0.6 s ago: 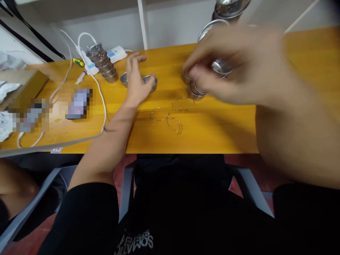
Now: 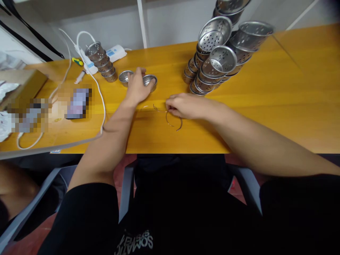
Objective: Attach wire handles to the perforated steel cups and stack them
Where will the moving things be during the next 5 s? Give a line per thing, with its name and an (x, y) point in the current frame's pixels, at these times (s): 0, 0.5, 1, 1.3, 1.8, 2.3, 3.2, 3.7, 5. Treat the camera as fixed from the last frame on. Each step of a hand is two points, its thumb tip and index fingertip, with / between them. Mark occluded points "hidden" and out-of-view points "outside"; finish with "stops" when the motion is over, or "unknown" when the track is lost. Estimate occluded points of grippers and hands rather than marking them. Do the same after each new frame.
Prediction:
perforated steel cup: (150, 83) (152, 75) (155, 76) (154, 74) (153, 75) (157, 80) (157, 79) (160, 79) (156, 79)
curved wire handle: (172, 106) (168, 105) (169, 107) (166, 103) (166, 99) (167, 101) (168, 105) (172, 113) (169, 106)
left hand: (160, 80)/(148, 75) (158, 89)/(151, 63) (161, 90)/(154, 63) (160, 87)/(152, 62) (163, 83)/(152, 68) (168, 82)/(158, 78) (168, 86)/(157, 74) (167, 91)/(159, 70) (167, 89)/(155, 73)
right hand: (172, 110)/(169, 113) (179, 115)/(177, 116) (178, 116)/(178, 117) (175, 109)/(174, 107) (168, 99)/(163, 99) (164, 102)/(161, 99) (177, 105)/(174, 109) (178, 111)/(178, 109) (174, 104)/(172, 107)

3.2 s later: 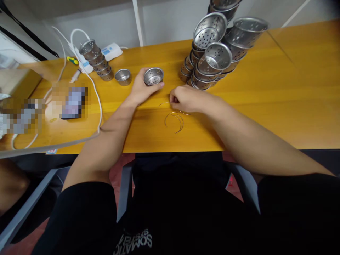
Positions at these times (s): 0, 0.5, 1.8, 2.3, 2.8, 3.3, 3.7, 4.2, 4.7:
perforated steel cup: (154, 77) (157, 78) (153, 78) (153, 78) (153, 77) (156, 78) (157, 77) (159, 81) (162, 82)
curved wire handle: (165, 103) (169, 111) (166, 105) (168, 104) (167, 102) (168, 90) (167, 85) (170, 89) (170, 82)
left hand: (165, 85)/(153, 73) (164, 89)/(155, 68) (164, 88)/(152, 72) (166, 87)/(153, 72) (167, 88)/(152, 72) (168, 91)/(155, 71) (171, 88)/(158, 67) (175, 95)/(161, 73) (170, 103)/(163, 74)
right hand: (175, 104)/(171, 107) (175, 110)/(175, 107) (171, 103)/(169, 106) (173, 101)/(172, 104) (168, 102)/(168, 104) (162, 84)/(167, 92) (162, 84)/(163, 85) (163, 81)/(163, 80) (162, 83)/(164, 80)

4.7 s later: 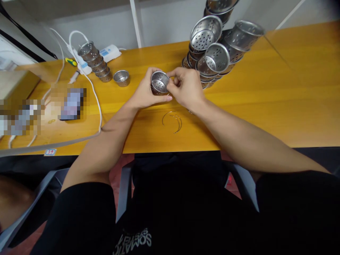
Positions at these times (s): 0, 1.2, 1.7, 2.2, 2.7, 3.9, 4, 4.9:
perforated steel cup: (160, 83) (157, 83) (158, 83) (158, 83) (157, 79) (235, 87) (232, 84) (228, 84)
curved wire handle: (168, 83) (160, 84) (160, 84) (159, 84) hidden hidden hidden hidden
left hand: (168, 103)/(161, 75) (166, 101)/(161, 80) (168, 100)/(162, 78) (168, 100)/(161, 77) (166, 95)/(158, 69) (154, 73)/(155, 79) (155, 74)/(154, 79) (138, 72)/(122, 69)
right hand: (161, 84)/(162, 81) (155, 89)/(168, 85) (153, 86)/(166, 86) (153, 86)/(163, 86) (159, 96)/(156, 87) (237, 93)/(238, 93) (234, 92)/(233, 91) (195, 116)/(198, 116)

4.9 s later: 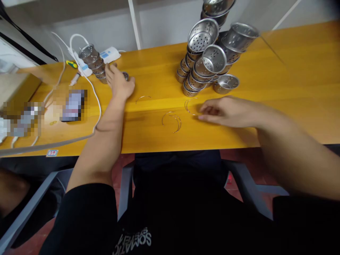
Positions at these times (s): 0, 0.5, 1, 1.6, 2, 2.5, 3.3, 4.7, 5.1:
perforated steel cup: (124, 77) (126, 75) (147, 73) (148, 76) (146, 77) (152, 75) (156, 81) (156, 84) (156, 84)
curved wire handle: (188, 108) (185, 109) (178, 108) (164, 95) (161, 89) (164, 79) (164, 79) (156, 87) (155, 87)
left hand: (138, 74)/(121, 71) (139, 75)/(123, 69) (156, 84)/(142, 62) (160, 85)/(147, 67) (162, 82)/(147, 69) (163, 84)/(150, 64) (164, 100)/(156, 73) (165, 100)/(161, 79) (165, 100)/(162, 79)
right hand: (194, 116)/(197, 116) (191, 112)/(192, 114) (189, 117)/(190, 119) (165, 100)/(161, 92) (153, 96)/(155, 91) (154, 83)/(159, 77) (155, 77)/(160, 78) (150, 90)/(164, 86) (150, 90)/(164, 85)

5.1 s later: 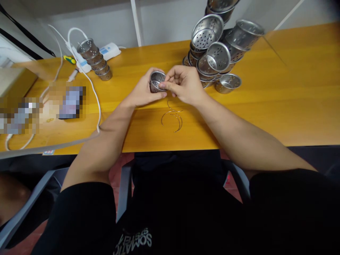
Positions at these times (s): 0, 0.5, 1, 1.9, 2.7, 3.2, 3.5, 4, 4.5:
perforated steel cup: (157, 81) (157, 82) (156, 78) (154, 77) (156, 79) (159, 81) (205, 112) (246, 71) (238, 77)
left hand: (166, 99)/(163, 76) (163, 101)/(163, 76) (167, 95)/(160, 70) (165, 86)/(157, 73) (167, 91)/(159, 73) (164, 104)/(161, 66) (163, 91)/(157, 67) (161, 86)/(157, 71) (162, 86)/(158, 75)
right hand: (152, 87)/(165, 83) (151, 89)/(165, 85) (154, 82)/(162, 77) (159, 84)/(161, 80) (157, 92)/(156, 89) (159, 97)/(162, 96) (221, 116)/(219, 109) (240, 84)/(239, 79) (238, 89)/(236, 85)

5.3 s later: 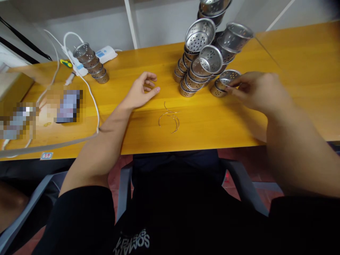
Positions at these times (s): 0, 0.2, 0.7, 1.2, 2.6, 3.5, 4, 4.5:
short stack of perforated steel cups: (88, 58) (88, 58) (88, 58) (88, 58) (93, 57) (128, 73) (128, 71) (126, 70)
left hand: (160, 89)/(155, 80) (160, 90)/(155, 80) (160, 87)/(153, 78) (131, 64)/(112, 42) (109, 59)/(103, 55) (140, 66)/(127, 64) (142, 70)/(125, 64) (136, 72)/(128, 68)
right hand: (228, 92)/(226, 90) (225, 93)/(223, 89) (213, 94)/(222, 97) (163, 111)/(171, 112) (161, 109)/(170, 110) (161, 110)/(169, 111) (167, 116)/(170, 113) (177, 119)/(179, 117)

